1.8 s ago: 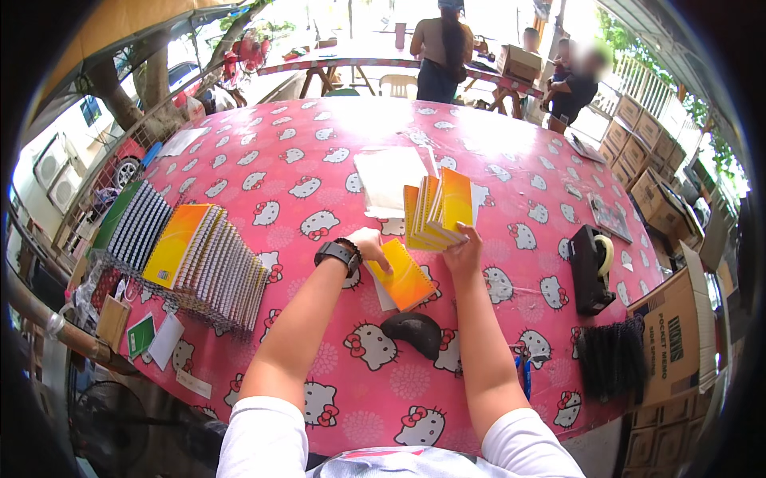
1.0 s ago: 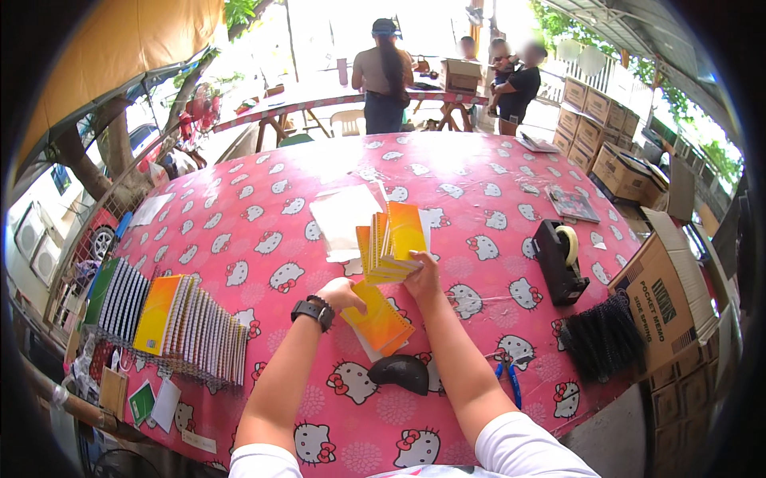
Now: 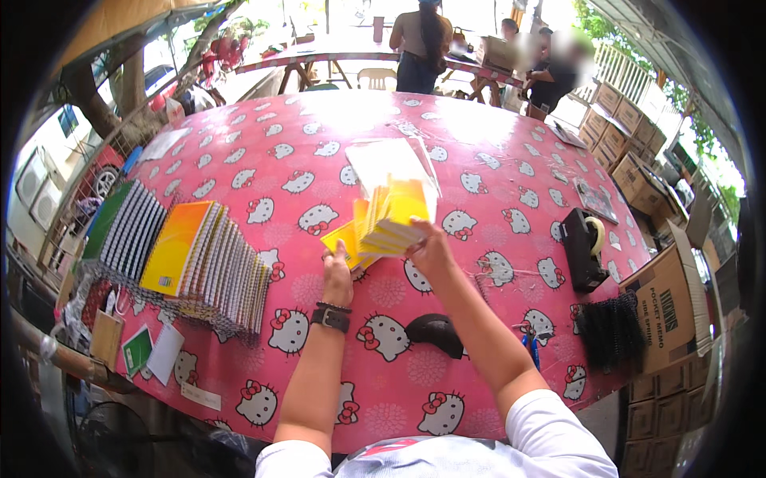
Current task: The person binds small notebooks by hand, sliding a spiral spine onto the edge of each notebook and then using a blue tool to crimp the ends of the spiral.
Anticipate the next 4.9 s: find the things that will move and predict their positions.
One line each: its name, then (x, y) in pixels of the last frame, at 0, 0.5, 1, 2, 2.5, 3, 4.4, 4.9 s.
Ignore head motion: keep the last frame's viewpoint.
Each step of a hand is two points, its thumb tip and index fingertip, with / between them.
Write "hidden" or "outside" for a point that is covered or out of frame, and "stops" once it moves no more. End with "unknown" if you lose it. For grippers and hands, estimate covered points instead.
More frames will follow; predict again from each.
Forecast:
stack of unbound yellow notebooks: (391, 219) (373, 229) (391, 246) (382, 246) (369, 245) (365, 244) (420, 236) (420, 236)
black tape dispenser: (584, 249) (584, 249) (584, 249) (584, 249) (578, 248) (491, 206) (425, 174) (425, 174)
left hand: (347, 241)/(347, 236) (366, 248)/(337, 234) (385, 282)/(355, 230) (377, 276)/(349, 229) (362, 270)/(335, 231) (361, 270)/(337, 228) (373, 258)/(345, 227) (367, 353)/(355, 340)
right hand: (411, 221)/(407, 219) (380, 267)/(400, 264) (408, 268)/(421, 212) (398, 246)/(410, 216) (582, 265)/(602, 264) (487, 224)/(515, 215) (429, 244)/(430, 238) (399, 347)/(397, 329)

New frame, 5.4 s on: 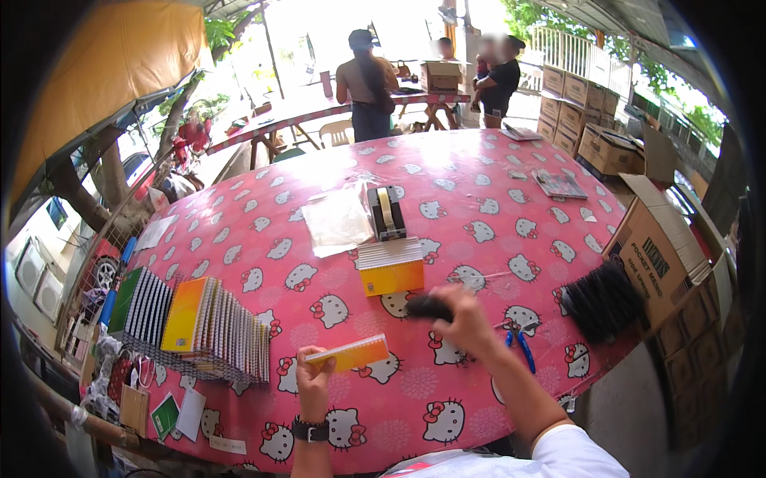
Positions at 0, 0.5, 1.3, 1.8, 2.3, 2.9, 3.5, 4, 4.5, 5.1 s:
curved black rubber piece: (429, 308) (506, 277) (506, 277) (506, 277) (506, 277) (506, 277) (500, 283) (492, 280) (477, 297) (425, 339)
small yellow notebook: (351, 354) (391, 333) (399, 328) (398, 340) (399, 341) (397, 348) (376, 354) (374, 357) (394, 358) (394, 352)
black spiral coil: hidden hidden (463, 316) (452, 332) (448, 334) (444, 344) (452, 360) (449, 365) (451, 365) (437, 355)
left hand: (333, 358)/(322, 353) (371, 334)/(367, 332) (395, 327)/(400, 319) (401, 341)/(406, 333) (402, 339)/(405, 331) (413, 349)/(408, 343) (423, 366)/(418, 351) (424, 357)/(418, 352) (405, 363)/(393, 353) (407, 357)/(397, 338)
right hand: (435, 323)/(435, 292) (414, 320)/(417, 299) (467, 303)/(468, 288) (447, 334)/(436, 325) (444, 330)/(434, 329) (438, 343)/(425, 317) (503, 309)/(498, 268) (495, 278)/(504, 259) (487, 301)/(472, 296) (442, 342)/(423, 336)

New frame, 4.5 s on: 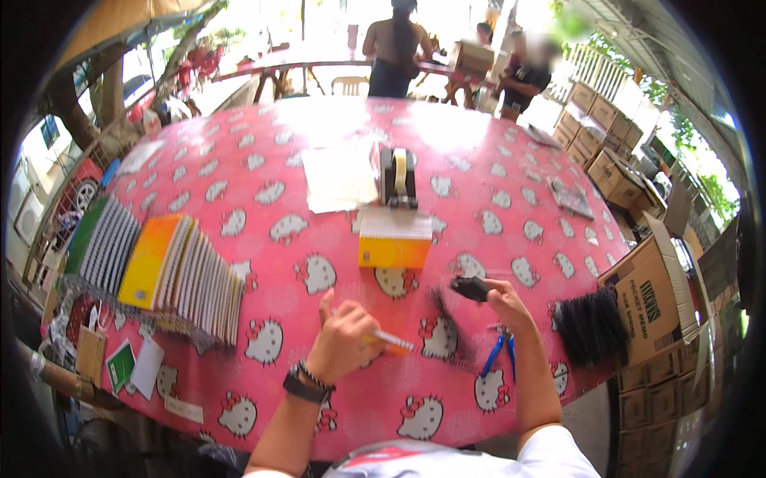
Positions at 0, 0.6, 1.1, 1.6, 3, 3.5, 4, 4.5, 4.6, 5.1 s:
curved black rubber piece: (472, 289) (415, 326) (400, 310) (385, 293) (399, 286) stops
small yellow notebook: (376, 341) (378, 334) (382, 325) (380, 324) (304, 315) (160, 232) (148, 255) stops
small yellow notebook: hidden hidden hidden hidden hidden hidden hidden (387, 232) (376, 250) (372, 312)
black spiral coil: (432, 356) (420, 345) (414, 333) (393, 324) (303, 273) (220, 265) (163, 258) stops
left hand: (384, 346)/(373, 334) (387, 340)/(381, 318) (377, 326)/(360, 307) (377, 326)/(359, 308) (261, 307)/(262, 293) (169, 237)/(150, 212) (383, 243)/(392, 232) (363, 226)/(368, 218) (351, 243)/(356, 234) (360, 312)/(364, 309)
right hand: (484, 297)/(465, 286) (434, 335)/(411, 321) (412, 316)/(400, 306) (384, 304)/(390, 287) (385, 320)/(386, 282) (402, 324)/(395, 303) (407, 336)/(400, 325) (459, 292)/(458, 287) (465, 294)/(467, 287) (449, 297)/(453, 283)

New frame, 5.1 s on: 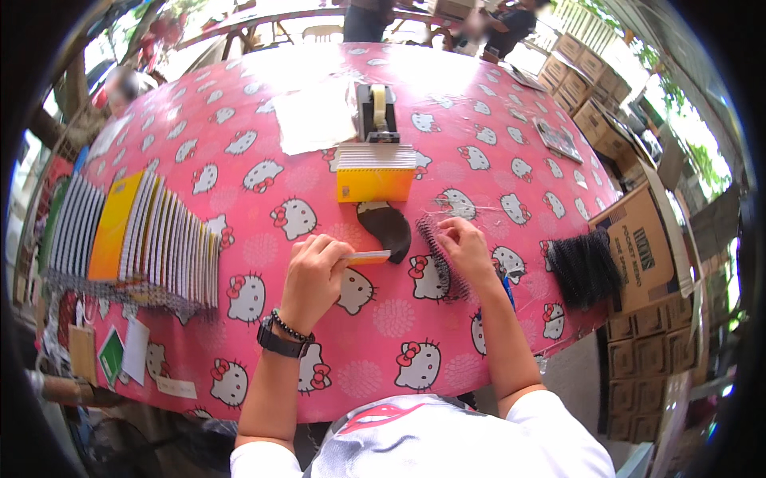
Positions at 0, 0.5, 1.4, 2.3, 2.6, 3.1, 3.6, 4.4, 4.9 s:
curved black rubber piece: (387, 229) (387, 229) (387, 229) (383, 230) (389, 270) (384, 263) (373, 259) (369, 275) (389, 249)
small yellow notebook: (357, 257) (361, 270) (349, 271) (354, 288) (350, 285) (346, 284) (337, 283) (328, 281) (353, 281)
black spiral coil: (442, 247) (420, 259) (410, 274) (416, 302) (410, 309) (393, 301) (385, 294) (392, 300) (401, 286)
left hand: (344, 259)/(348, 254) (356, 263)/(355, 258) (376, 276)/(373, 262) (372, 291)/(365, 273) (355, 291)/(349, 280) (349, 292)/(340, 281) (334, 285)/(312, 247) (333, 293)/(323, 263) (339, 278)/(330, 267)
right hand: (437, 238)/(441, 224) (417, 265)/(411, 251) (410, 275)/(398, 251) (387, 241)/(384, 220) (400, 274)/(383, 267) (389, 266)/(373, 260) (388, 257)/(362, 253) (381, 279)/(359, 268) (418, 241)/(375, 244)

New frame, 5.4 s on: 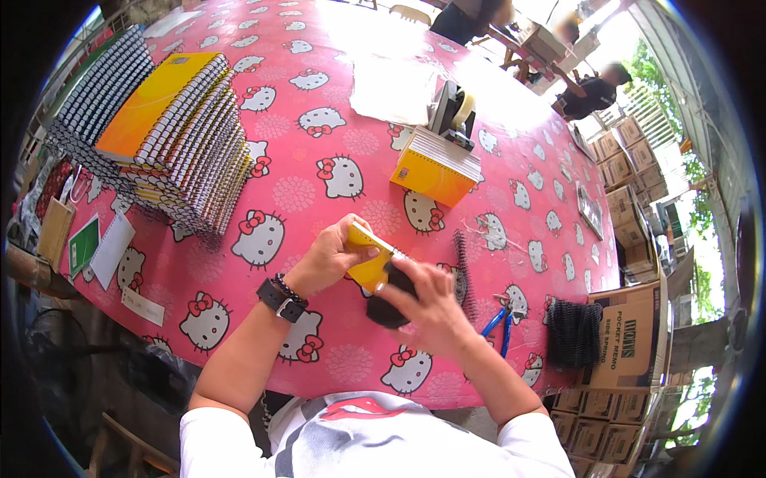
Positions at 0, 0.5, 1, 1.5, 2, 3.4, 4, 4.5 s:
curved black rubber piece: (391, 300) (409, 262) (400, 245) (405, 228) (439, 226) (409, 219) stops
small yellow notebook: (376, 261) (382, 271) (384, 271) (387, 268) (390, 277) (146, 96) (157, 93) (157, 93)
black spiral coil: (406, 259) (415, 300) (408, 287) (394, 263) (400, 268) (124, 97) (179, 98) (179, 98)
left hand: (375, 251)/(369, 235) (369, 262)/(366, 245) (371, 264)/(368, 250) (373, 261)/(370, 247) (395, 273)/(386, 261) (117, 117)/(109, 100) (259, 201)/(228, 171) (365, 269)/(372, 242)
right hand: (397, 327)/(385, 286) (423, 274)/(407, 263) (421, 255)/(403, 243) (403, 243)/(410, 219) (387, 279)/(404, 261) (391, 253)/(385, 222) (451, 179)/(455, 169) (397, 282)/(397, 270)

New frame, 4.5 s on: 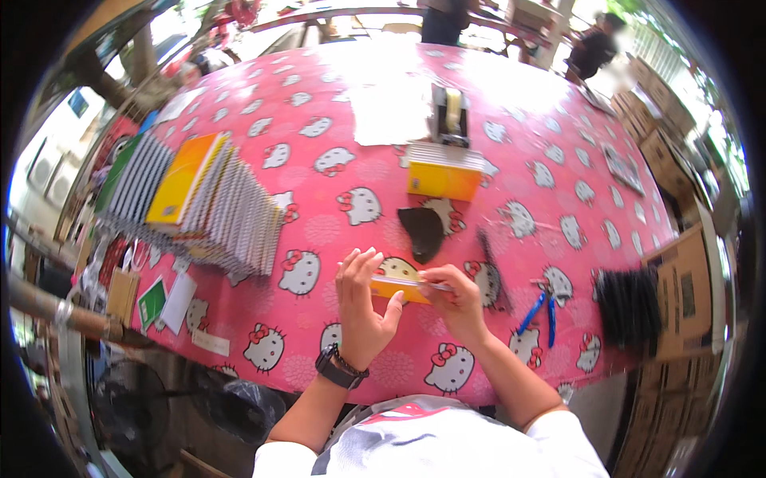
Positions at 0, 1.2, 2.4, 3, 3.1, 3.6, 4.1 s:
small yellow notebook: (400, 288) (420, 279) (418, 283) (416, 282) (416, 283) (388, 283) (385, 287)
black spiral coil: hidden (471, 273) (443, 359) (469, 286) (469, 287) (469, 301) (461, 319)
left hand: (388, 281)/(384, 257) (415, 281)/(423, 269) (424, 281)/(420, 272) (429, 285)/(424, 276) (427, 284)/(422, 277) (427, 301)/(431, 282) (429, 306)/(426, 295)
right hand: (425, 288)/(423, 277) (468, 280)/(457, 262) (429, 358)/(439, 340) (468, 286)/(457, 275) (465, 289)/(454, 279) (453, 267)/(439, 244) (424, 271)/(398, 223)

